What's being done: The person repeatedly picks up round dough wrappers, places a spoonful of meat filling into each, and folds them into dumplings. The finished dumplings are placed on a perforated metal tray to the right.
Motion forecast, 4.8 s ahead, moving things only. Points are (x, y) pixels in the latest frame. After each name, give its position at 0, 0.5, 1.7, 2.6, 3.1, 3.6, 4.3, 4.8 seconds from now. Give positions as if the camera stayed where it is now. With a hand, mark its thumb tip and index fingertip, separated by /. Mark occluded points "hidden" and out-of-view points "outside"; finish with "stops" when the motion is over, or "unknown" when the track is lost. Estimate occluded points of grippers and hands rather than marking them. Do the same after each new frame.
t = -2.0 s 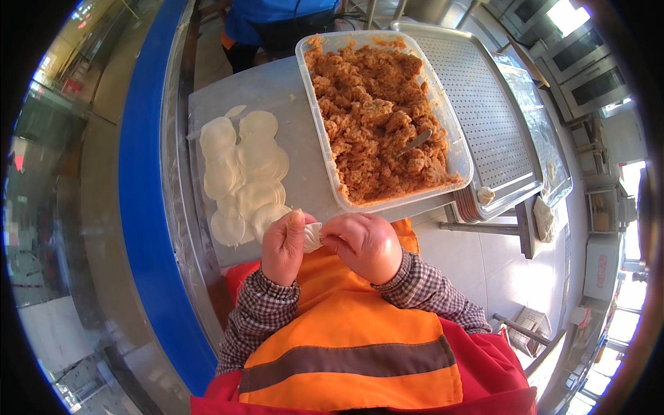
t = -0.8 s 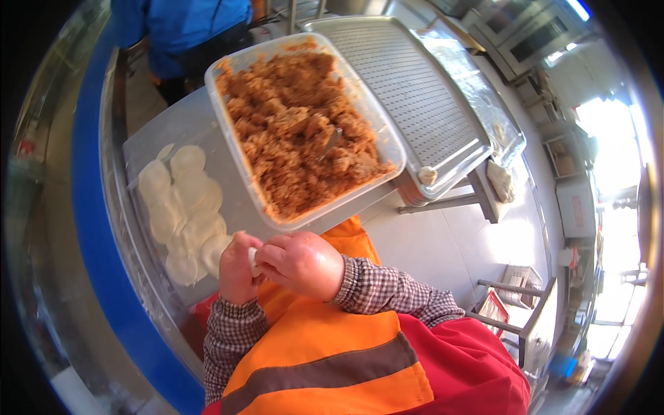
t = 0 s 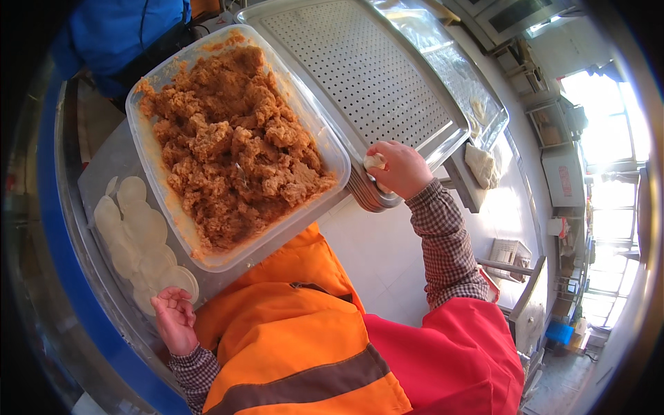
round dough wrapper / dumpling: (178, 284) (178, 284) (166, 298) (178, 229) (183, 219) (178, 270) (206, 299) (212, 300)
metal fork: (240, 171) (240, 171) (255, 213) (272, 165) (262, 145) (227, 162) stops
left hand: (149, 296)/(176, 289) (165, 303)/(167, 298) (161, 314)/(157, 295) (153, 229)/(178, 208) (171, 216)/(179, 196) (178, 268)/(175, 244) (207, 299)/(204, 278) (216, 297)/(215, 279)
right hand: (372, 169)/(371, 153) (386, 163)/(382, 138) (243, 210)/(241, 204) (300, 135)/(283, 151) (292, 119)/(280, 133) (236, 171)/(243, 158) (219, 291)/(213, 278) (219, 292)/(216, 286)

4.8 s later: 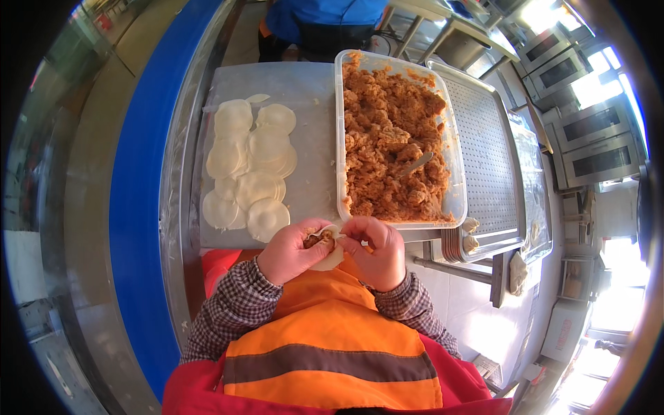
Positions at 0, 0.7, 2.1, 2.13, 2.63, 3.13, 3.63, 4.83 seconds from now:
round dough wrapper / dumpling: (325, 246) (330, 237) (326, 234) (327, 234) (318, 230) (313, 237) (312, 239) (387, 239)
left hand: (330, 246)/(335, 232) (329, 243)/(334, 230) (324, 238)/(335, 231) (324, 234)/(337, 229) (301, 213)/(320, 221) (316, 224)/(321, 229) (321, 227)/(321, 233) (343, 190)/(373, 193)
right hand: (341, 242)/(345, 236) (343, 242)/(351, 231) (336, 242)/(340, 235) (337, 242)/(341, 235) (329, 243)/(331, 230) (326, 247)/(328, 240) (327, 254)/(328, 246) (373, 258)/(385, 224)

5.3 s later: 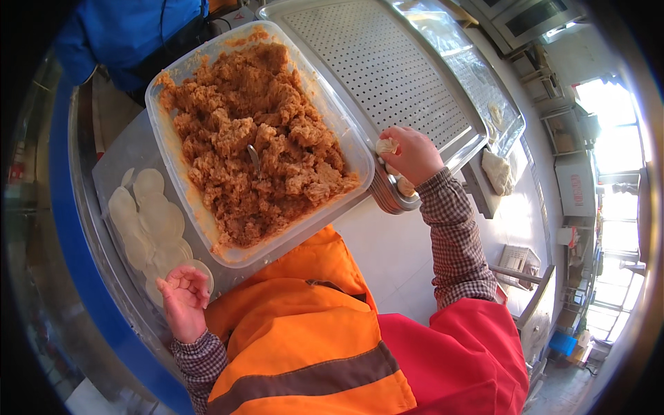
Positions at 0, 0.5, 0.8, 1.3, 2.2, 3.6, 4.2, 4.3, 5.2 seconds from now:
round dough wrapper / dumpling: (138, 247) hidden hidden hidden (153, 244) (235, 210) (223, 207) (226, 210) (217, 224)
metal fork: (254, 161) (254, 161) (254, 161) (286, 179) (268, 227) (283, 151) (286, 175) (283, 187) (255, 226)
left hand: (154, 276)/(192, 267) (149, 217)/(142, 208) (152, 207)/(149, 201) (149, 203)/(147, 197) (131, 235)/(131, 231) (195, 196)/(222, 183) (213, 202)/(222, 182) (219, 207)/(221, 187) (213, 232)/(213, 207)
right hand: (387, 153)/(387, 135) (396, 142)/(391, 118) (293, 166)/(283, 133) (310, 179)/(307, 174) (283, 217)/(284, 218) (313, 109)/(304, 127) (329, 149)/(319, 156) (310, 167)/(305, 171) (272, 219)/(266, 215)

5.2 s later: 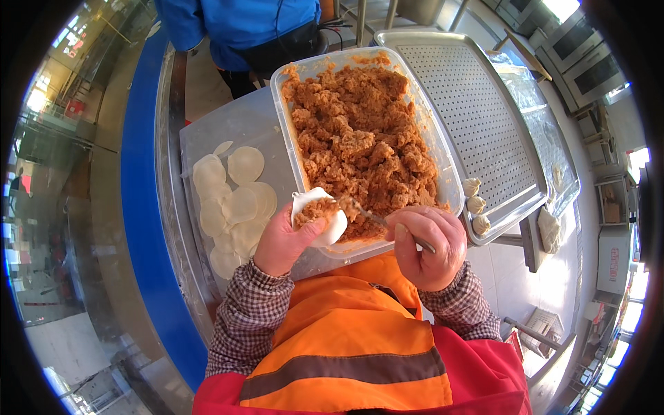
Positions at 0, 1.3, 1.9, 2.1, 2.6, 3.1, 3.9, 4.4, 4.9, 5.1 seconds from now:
round dough wrapper / dumpling: (319, 217) (298, 286) (299, 290) (302, 288) (303, 283) (302, 276) (302, 280) (291, 280) stops
metal fork: (386, 224) (388, 187) stops
left hand: (321, 222)/(320, 200) (310, 283)/(313, 266) (313, 282)/(319, 267) (318, 283)/(322, 265) (315, 280)/(320, 263) (312, 276)/(318, 261) (295, 263)/(315, 257) (270, 260)/(300, 261) (282, 271)/(297, 271) (285, 266)/(296, 267)
right hand: (398, 222)/(401, 217) (319, 273)/(318, 261) (320, 277)/(320, 269) (320, 277)/(320, 268) (322, 276)/(319, 264) (321, 273)/(323, 265) (319, 278)/(321, 270) (310, 281)/(307, 272) stops

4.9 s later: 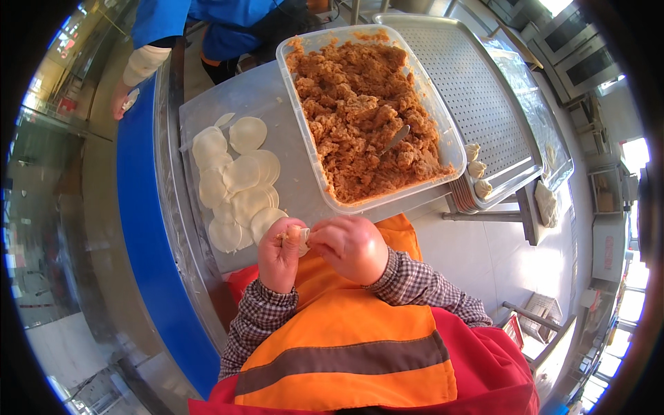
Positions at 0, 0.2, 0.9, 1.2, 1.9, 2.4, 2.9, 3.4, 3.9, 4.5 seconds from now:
round dough wrapper / dumpling: (299, 240) (302, 241) (303, 242) (296, 244) (385, 211) (459, 133) (462, 128) stops
left hand: (290, 226)/(304, 231) (293, 223)/(303, 228) (297, 228)/(304, 229) (295, 226)/(310, 235) (325, 175)/(365, 168) (251, 208)/(284, 214) (255, 202)/(284, 212) (253, 206)/(280, 213) (250, 211)/(265, 215) (235, 173)/(235, 166)
right hand: (317, 243)/(311, 227) (317, 241)/(313, 224) (320, 251)/(316, 243) (319, 256)/(314, 241) (385, 228)/(386, 187) (454, 139)/(456, 127) (461, 158)/(467, 145) (466, 138)/(470, 120) (462, 133)/(464, 117) (397, 148)/(396, 145)

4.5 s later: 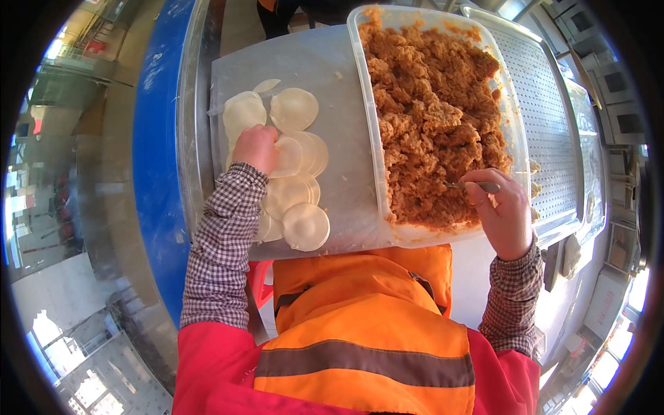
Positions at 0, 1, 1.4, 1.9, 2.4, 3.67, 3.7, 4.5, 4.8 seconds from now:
round dough wrapper / dumpling: (283, 157) (287, 207) (330, 212) (401, 213) (336, 227) (357, 254) (355, 253) (360, 263) (364, 262)
metal fork: (472, 187) (452, 219) (484, 217) (482, 216) (456, 214) (459, 187) stops
left hand: (270, 148)/(271, 140) (254, 204)/(272, 184) (297, 199)/(321, 184) (414, 222)/(409, 189) (328, 214)/(347, 205) (363, 257)/(369, 236) (362, 256)/(367, 237) (365, 263)/(375, 248) (372, 263)/(379, 243)
right hand: (472, 186)/(471, 180) (447, 214)/(444, 210) (502, 207)/(487, 208) (503, 204)/(491, 207) (466, 206)/(464, 208) (388, 257)/(393, 244) (385, 258)/(390, 247) (384, 262)/(387, 253) (381, 263)/(384, 252)

